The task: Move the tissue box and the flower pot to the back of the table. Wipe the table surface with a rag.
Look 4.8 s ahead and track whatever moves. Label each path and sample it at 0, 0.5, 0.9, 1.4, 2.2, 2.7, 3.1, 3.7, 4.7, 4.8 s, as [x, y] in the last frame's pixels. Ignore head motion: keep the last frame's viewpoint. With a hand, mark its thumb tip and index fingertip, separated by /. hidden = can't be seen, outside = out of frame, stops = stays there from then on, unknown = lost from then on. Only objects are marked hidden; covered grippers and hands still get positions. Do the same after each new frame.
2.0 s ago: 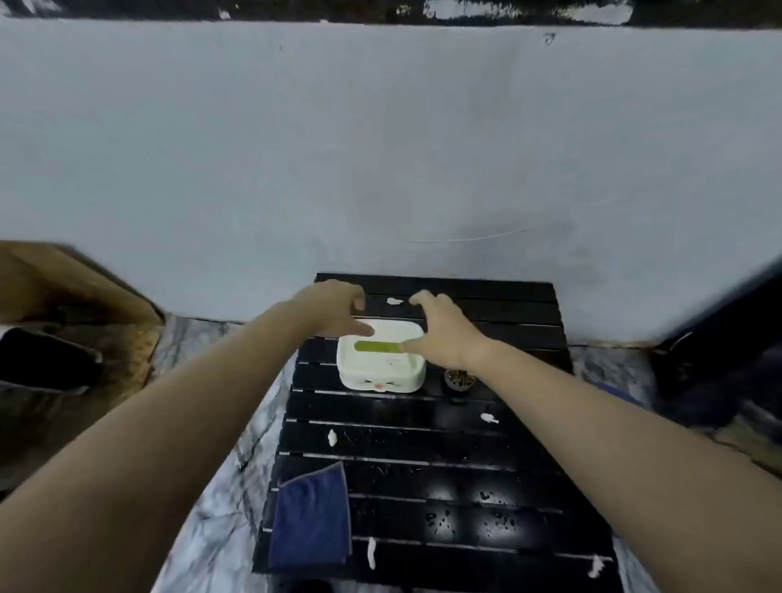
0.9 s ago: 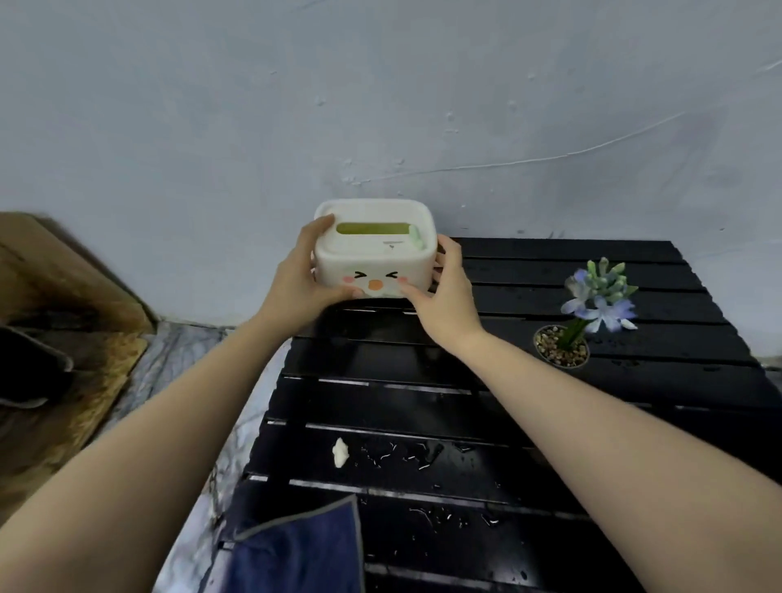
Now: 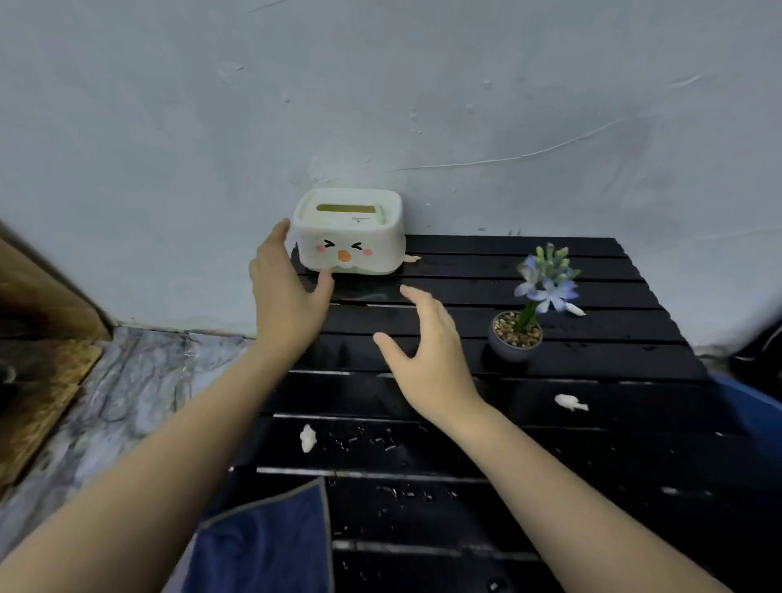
small gray pot with blue flower: [524, 322] [524, 322] [511, 286] [474, 232] [481, 241] stops
blue rag: [263, 544] [263, 544] [263, 544] [263, 544] [263, 544] outside [477, 530] [261, 443] [305, 381] [328, 376]
left hand: [328, 271]/[285, 226] [459, 351]/[452, 305] [458, 349]/[443, 318] [455, 348]/[443, 317] [356, 544]/[314, 450] [345, 591]/[307, 506] [516, 500]/[508, 457] [249, 414]/[261, 419] [323, 369]/[303, 332] [347, 381]/[320, 335]
right hand: [380, 332]/[399, 288] [494, 366]/[497, 327] [477, 313]/[482, 293] [451, 259]/[456, 239] [542, 537]/[545, 455] outside/[578, 532] outside/[584, 530] outside/[622, 485] outside/[622, 488] [602, 576]/[634, 479]

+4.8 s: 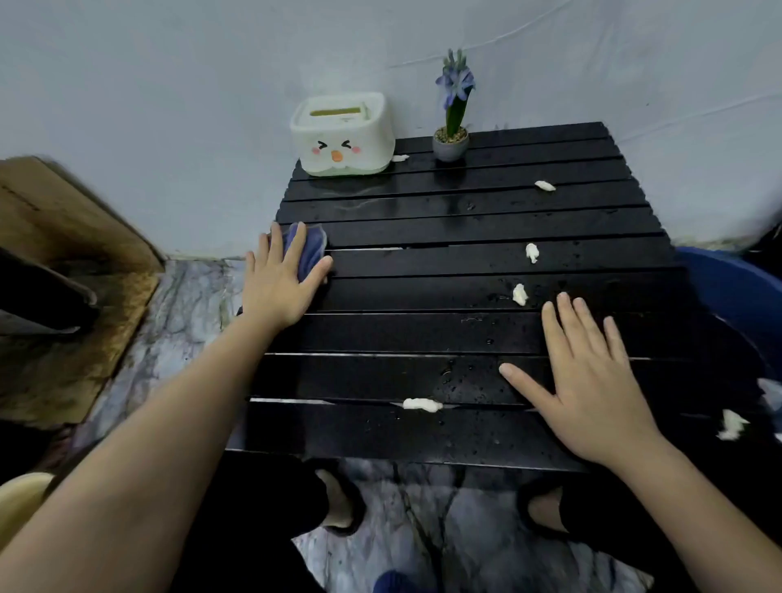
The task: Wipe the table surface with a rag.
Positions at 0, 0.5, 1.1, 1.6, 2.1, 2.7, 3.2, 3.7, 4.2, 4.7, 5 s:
blue rag: [303, 252] [485, 227] [326, 281] [394, 411] [492, 316] [286, 332] [444, 293] [419, 425] [568, 389] [672, 304] [641, 397]
white paper scrap: [423, 405] [423, 405] [423, 405] [470, 424] [519, 384] [517, 390] [517, 390] [517, 390] hidden hidden hidden
left hand: [322, 260]/[298, 226] [505, 231]/[501, 214] [334, 288]/[353, 266] [420, 461]/[425, 400] [519, 346]/[513, 292] [292, 367]/[281, 345] [448, 308]/[449, 281] [441, 460]/[457, 394] [635, 441]/[606, 362] [706, 314]/[700, 279] [679, 426]/[694, 361]
right hand: [509, 365]/[554, 309] [495, 372]/[537, 314] [516, 386]/[545, 314] [512, 417]/[550, 341] [534, 402]/[557, 342] [523, 410]/[555, 343] [529, 410]/[553, 344] [689, 505]/outside [672, 492]/[764, 414] [671, 489]/[769, 408] [673, 492]/[768, 408]

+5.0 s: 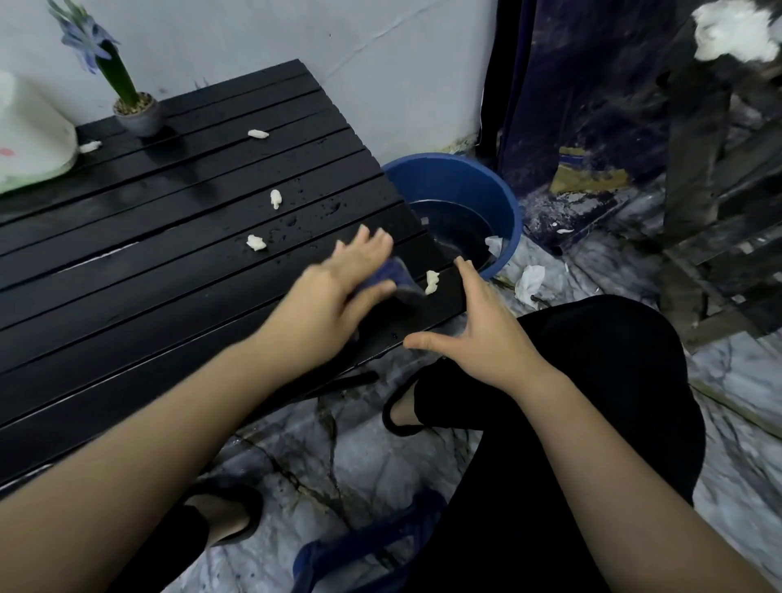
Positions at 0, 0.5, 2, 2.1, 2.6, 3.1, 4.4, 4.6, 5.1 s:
blue rag: [384, 281] [422, 217] [355, 174] [394, 164] [203, 155] [253, 175] [317, 223] [386, 187] [311, 197]
white paper scrap: [255, 242] [255, 242] [382, 193] [413, 189] hidden hidden hidden hidden hidden
left hand: [387, 289]/[386, 235] [437, 213]/[436, 185] [369, 176]/[351, 146] [400, 161]/[388, 133] [201, 153]/[174, 142] [267, 161]/[222, 154] [318, 231]/[286, 193] [384, 189]/[362, 154] [303, 193]/[315, 189]
right hand: [404, 340]/[455, 250] [404, 337]/[458, 248] [350, 280]/[396, 219] [349, 278]/[396, 218] [350, 279]/[396, 218] [350, 282]/[396, 222] [375, 276]/[427, 215] [375, 275]/[427, 218] [392, 264]/[430, 210]

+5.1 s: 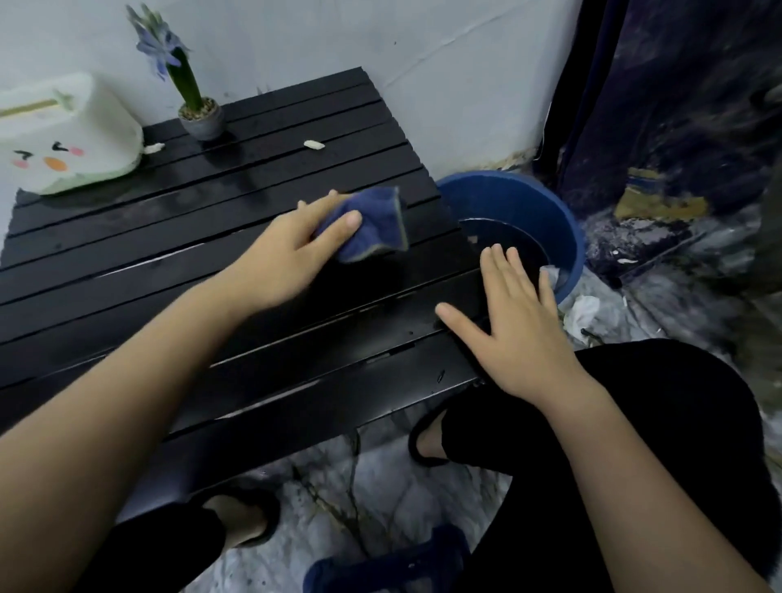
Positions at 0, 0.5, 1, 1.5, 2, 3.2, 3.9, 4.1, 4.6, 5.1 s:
blue rag: [364, 224] [370, 288] [442, 380] [275, 355] [386, 318] [251, 156] [444, 143] [421, 102] [270, 107] [387, 110]
white paper scrap: [314, 144] [314, 144] [314, 144] [314, 144] [314, 144] [314, 144] [452, 188] hidden hidden hidden
left hand: [357, 220]/[369, 214] [389, 318]/[382, 262] [431, 419]/[452, 376] [290, 373]/[273, 323] [393, 327]/[399, 299] [283, 172]/[249, 150] [429, 147]/[453, 130] [404, 110]/[422, 91] [294, 114]/[261, 97] [383, 117]/[393, 96]
right hand: [443, 304]/[490, 244] [469, 301]/[493, 256] [479, 291]/[491, 256] [468, 298]/[492, 254] [461, 301]/[491, 254] [356, 244]/[388, 204] [357, 245]/[387, 199] [357, 244]/[387, 199] [359, 253]/[392, 211] [359, 254]/[393, 210]

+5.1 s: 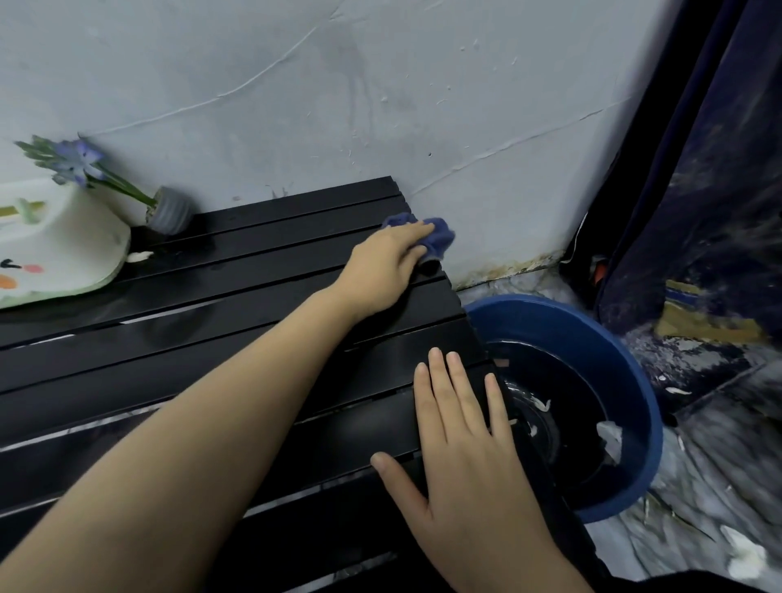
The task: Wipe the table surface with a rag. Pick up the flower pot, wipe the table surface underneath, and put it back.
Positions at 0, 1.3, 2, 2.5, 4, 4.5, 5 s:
small gray pot with blue flower: [142, 198] [142, 198] [124, 197] [193, 159] [325, 105] [305, 168] [298, 189]
blue rag: [422, 237] [113, 363] [191, 334] [173, 267] [373, 218] [439, 389] [237, 439]
left hand: [416, 246]/[429, 221] [119, 376]/[136, 358] [175, 339]/[177, 310] [152, 263]/[158, 247] [369, 216]/[357, 201] [427, 384]/[446, 343] [232, 423]/[255, 368]
right hand: [379, 449]/[426, 374] [172, 317]/[207, 270] [148, 225]/[136, 204] [197, 194]/[196, 181] [314, 140]/[316, 120] [303, 207]/[301, 187] [293, 242]/[285, 200]

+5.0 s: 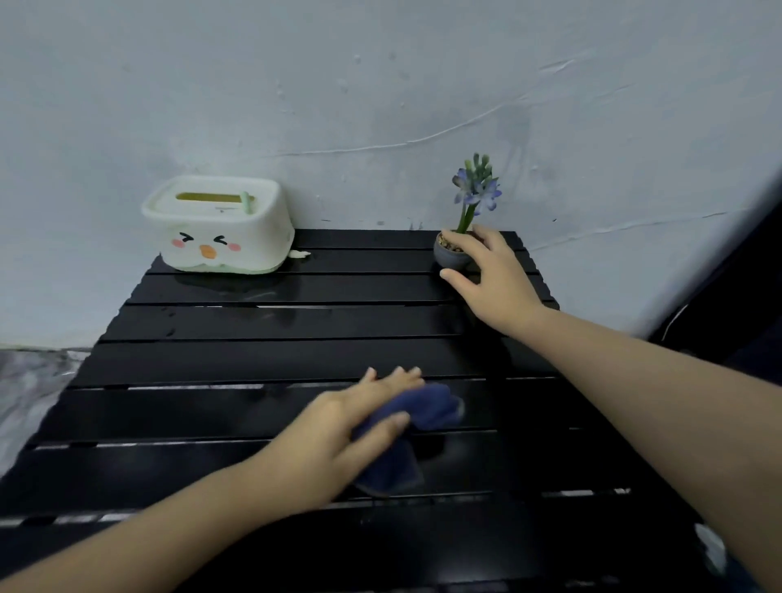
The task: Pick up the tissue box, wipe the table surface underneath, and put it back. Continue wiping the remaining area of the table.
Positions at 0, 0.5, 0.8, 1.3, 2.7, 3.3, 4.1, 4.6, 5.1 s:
white tissue box with cartoon face: [220, 225] [220, 225] [219, 225] [242, 204] [306, 132] [291, 158] [259, 224] stops
blue rag: [403, 430] [148, 287] [105, 249] hidden [386, 250] [232, 290] [175, 297] [185, 314] [356, 293]
white paper scrap: [298, 254] [298, 254] [298, 254] [298, 254] [298, 254] [298, 254] [298, 254] [298, 254] [374, 298]
left hand: [405, 415]/[424, 372] [138, 275]/[158, 274] [86, 240]/[104, 260] [195, 236]/[194, 220] [377, 260]/[395, 255] [240, 258]/[250, 245] [171, 293]/[183, 267] [192, 312]/[192, 272] [356, 315]/[344, 278]
right hand: [444, 271]/[444, 235] [287, 255]/[308, 200] [213, 256]/[241, 173] [247, 242]/[262, 168] [312, 169]/[352, 99] [293, 195]/[332, 135] [263, 254]/[292, 195] [342, 286]/[378, 237] [531, 528]/[567, 424]

